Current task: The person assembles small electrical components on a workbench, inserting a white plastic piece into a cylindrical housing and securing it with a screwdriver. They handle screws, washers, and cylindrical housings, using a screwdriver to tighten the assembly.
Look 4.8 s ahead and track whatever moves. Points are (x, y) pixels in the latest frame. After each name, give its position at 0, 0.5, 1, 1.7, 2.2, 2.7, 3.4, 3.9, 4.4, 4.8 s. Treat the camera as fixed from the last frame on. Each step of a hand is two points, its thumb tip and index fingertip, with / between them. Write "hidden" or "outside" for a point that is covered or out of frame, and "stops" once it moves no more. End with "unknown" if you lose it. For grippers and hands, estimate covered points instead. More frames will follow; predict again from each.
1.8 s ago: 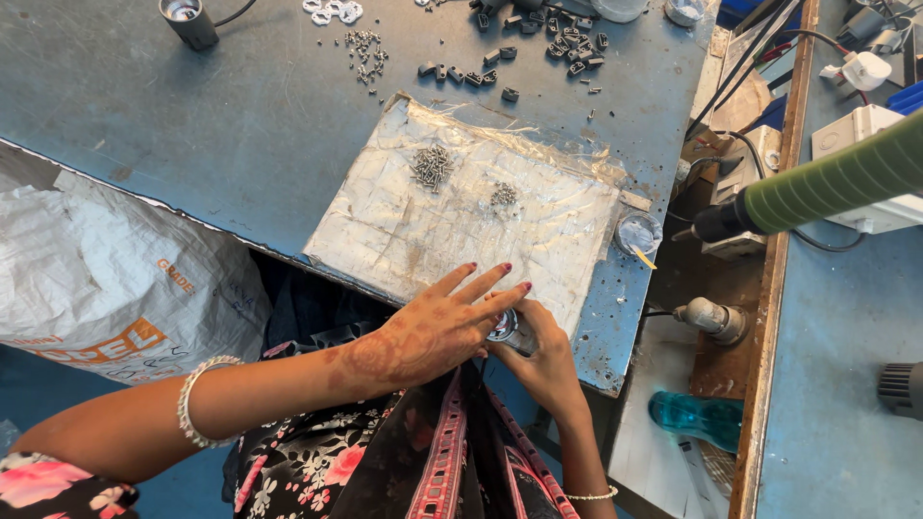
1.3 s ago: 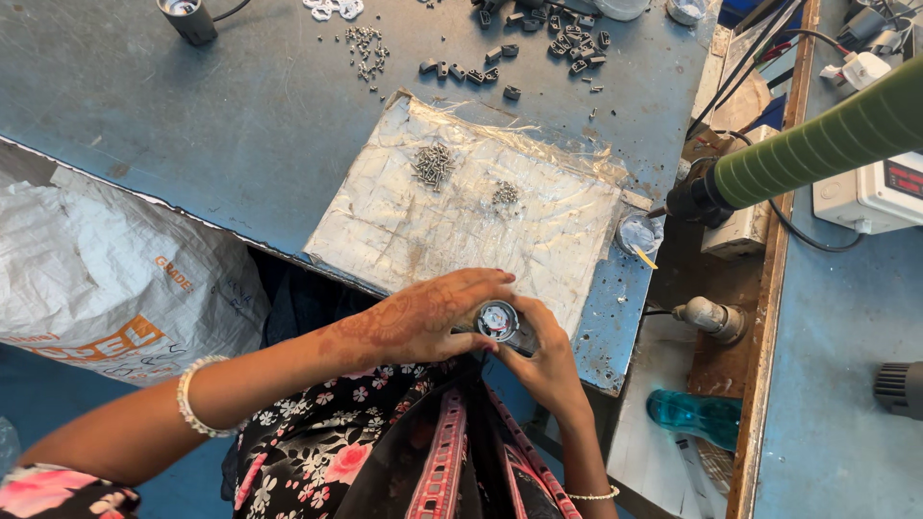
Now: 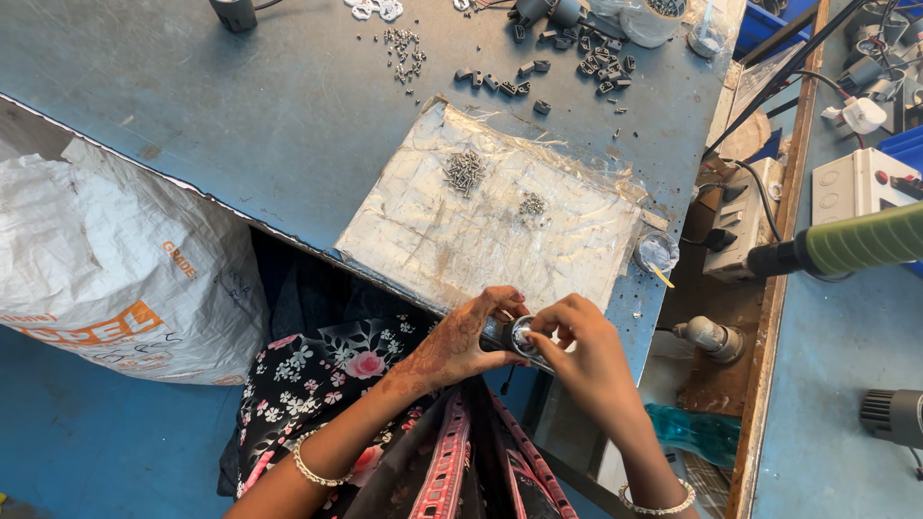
small round white plastic piece: (525, 334) (562, 306) stops
left hand: (524, 367)/(519, 296) (521, 364)/(525, 323) (514, 366)/(515, 339) (516, 364)/(522, 332) (520, 368)/(520, 336) (519, 364)/(522, 336) (516, 362)/(519, 331) (517, 360)/(522, 292) stops
right hand: (531, 337)/(537, 326) (571, 309)/(576, 306) (570, 309)/(573, 304) (554, 324)/(570, 306) (562, 328)/(571, 309) (546, 365)/(538, 343) (541, 365)/(535, 341) (546, 359)/(538, 341) (556, 326)/(574, 299) (558, 322)/(570, 300)

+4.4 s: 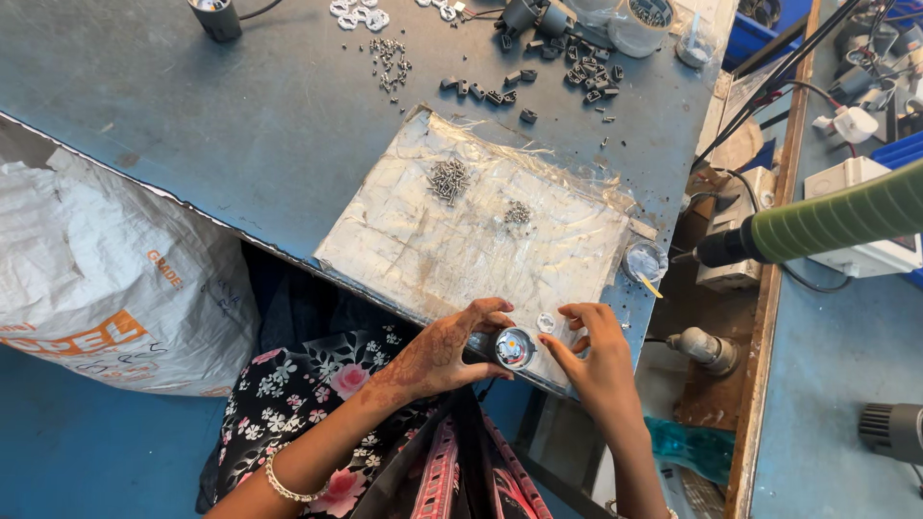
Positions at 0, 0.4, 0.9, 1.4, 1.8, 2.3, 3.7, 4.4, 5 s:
dark grey cylindrical housing: (502, 346) (505, 345) (504, 343) (514, 348) (509, 353) (519, 353) (520, 347) (519, 349) (536, 355)
small round white plastic piece: (547, 321) (549, 319) (516, 341) (514, 348) (511, 353) (506, 350) hidden hidden hidden
left hand: (508, 383)/(508, 306) (509, 380)/(510, 303) (509, 377)/(504, 313) (505, 376)/(516, 341) (497, 383)/(508, 349) (486, 376)/(509, 361) (488, 365)/(485, 341) (505, 366)/(499, 346) (508, 362)/(509, 344)
right hand: (545, 339)/(563, 312) (546, 336)/(557, 314) (513, 354)/(526, 337) (519, 355)/(526, 341) (528, 371)/(529, 315) (507, 367)/(522, 326) (496, 364)/(514, 324) stops

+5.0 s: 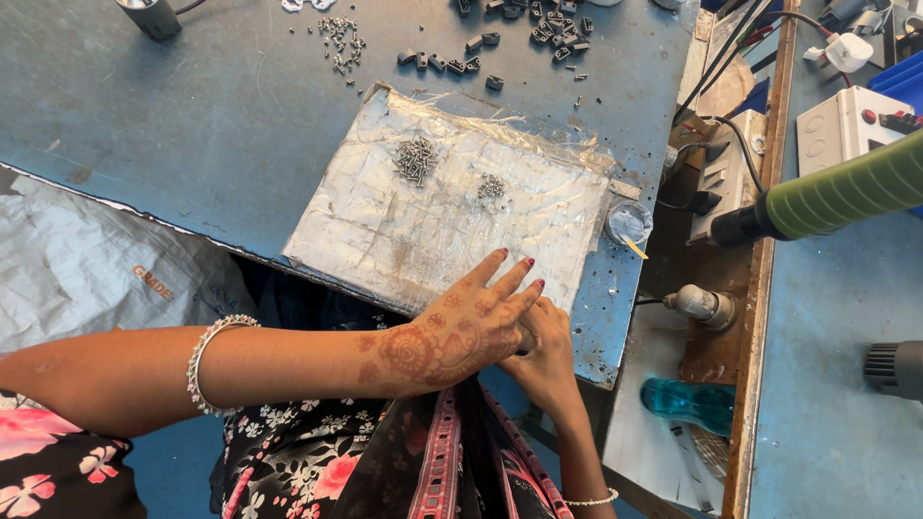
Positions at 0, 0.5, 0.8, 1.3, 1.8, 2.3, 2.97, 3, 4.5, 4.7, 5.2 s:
dark grey cylindrical housing: (524, 339) (516, 336) (509, 333) (503, 333) (501, 331) (502, 337) (494, 336) (494, 337) (499, 337) (512, 343) (501, 336)
left hand: (494, 349)/(494, 330) (484, 342)/(481, 328) (481, 346)/(478, 327) (460, 345)/(486, 323) (462, 339)/(471, 321) (472, 358)/(475, 335) (477, 363)/(486, 322) (483, 369)/(487, 323) (484, 337)/(507, 304) (483, 342)/(493, 313) (478, 340)/(489, 318)
right hand: (487, 348)/(500, 307) (485, 349)/(500, 312) (484, 353)/(500, 312) (484, 353)/(495, 312) (495, 356)/(501, 305) (497, 330)/(496, 311) (504, 351)/(495, 311) (503, 359)/(494, 311) (481, 358)/(490, 309) stops

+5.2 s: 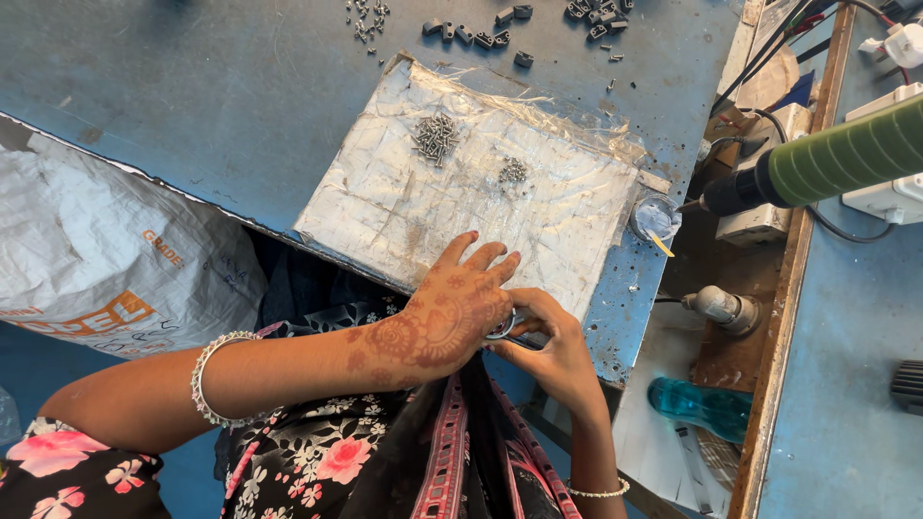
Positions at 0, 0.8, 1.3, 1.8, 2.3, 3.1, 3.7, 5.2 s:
left hand: (487, 329)/(499, 307) (486, 345)/(492, 313) (467, 339)/(495, 317) (478, 339)/(493, 317) (479, 342)/(493, 308) (479, 346)/(479, 324) (480, 349)/(495, 296) (486, 331)/(495, 307)
right hand: (491, 348)/(502, 298) (489, 348)/(499, 298) (494, 353)/(502, 301) (495, 353)/(503, 304) (508, 340)/(504, 307) (504, 320)/(499, 304) (496, 355)/(499, 299) (496, 353)/(498, 301)

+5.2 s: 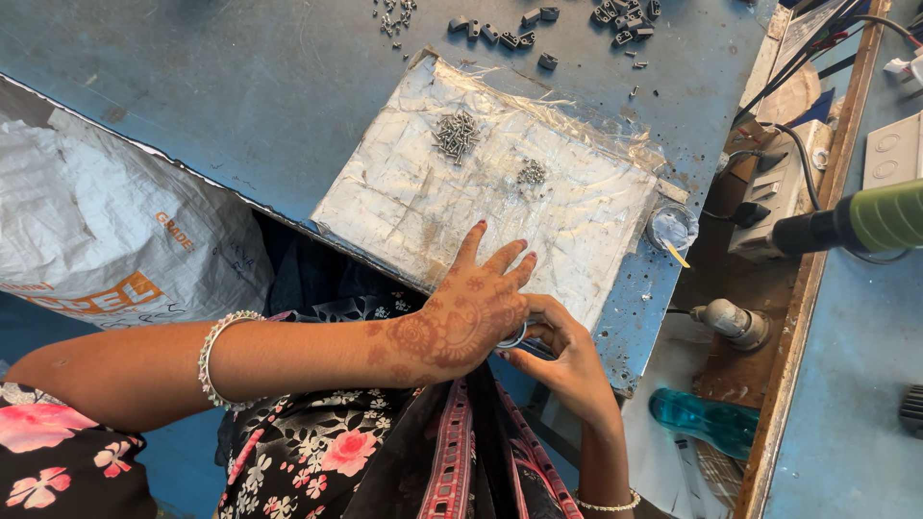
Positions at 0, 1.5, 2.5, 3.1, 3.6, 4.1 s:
dark grey cylindrical housing: (519, 336) (515, 329) (319, 294) (314, 306) (308, 318) (457, 391)
left hand: (499, 334)/(509, 311) (494, 340)/(507, 306) (404, 249)/(390, 222) (368, 275)/(355, 234) (319, 332)/(303, 296) (440, 432)/(495, 359)
right hand: (508, 357)/(512, 304) (498, 356)/(523, 309) (434, 290)/(443, 280) (405, 284)/(412, 271) (378, 326)/(380, 307) (528, 380)/(556, 331)

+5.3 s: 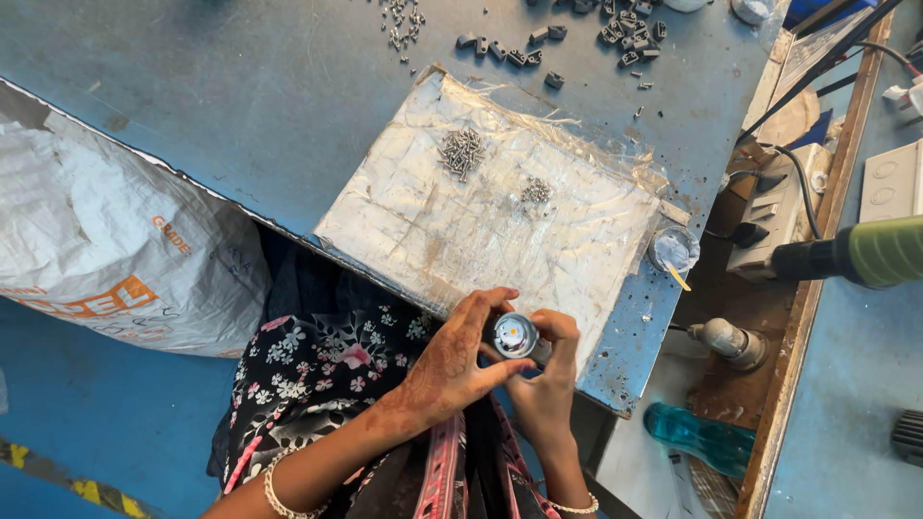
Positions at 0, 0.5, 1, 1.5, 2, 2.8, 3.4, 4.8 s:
dark grey cylindrical housing: (519, 339) (516, 343) (520, 341) (518, 341) (520, 341) (523, 342) (522, 344) (539, 352)
left hand: (523, 375)/(513, 289) (489, 368)/(513, 329) (487, 358)/(515, 332) (491, 366)/(515, 333) (486, 361)/(501, 335) (478, 364)/(503, 327) (497, 348)/(502, 332) (515, 353)/(521, 335)
right hand: (491, 351)/(537, 316) (499, 361)/(523, 315) (497, 360)/(526, 316) (496, 360)/(524, 315) (495, 360)/(523, 315) (507, 367)/(516, 316) (502, 366)/(514, 316) (505, 356)/(517, 316)

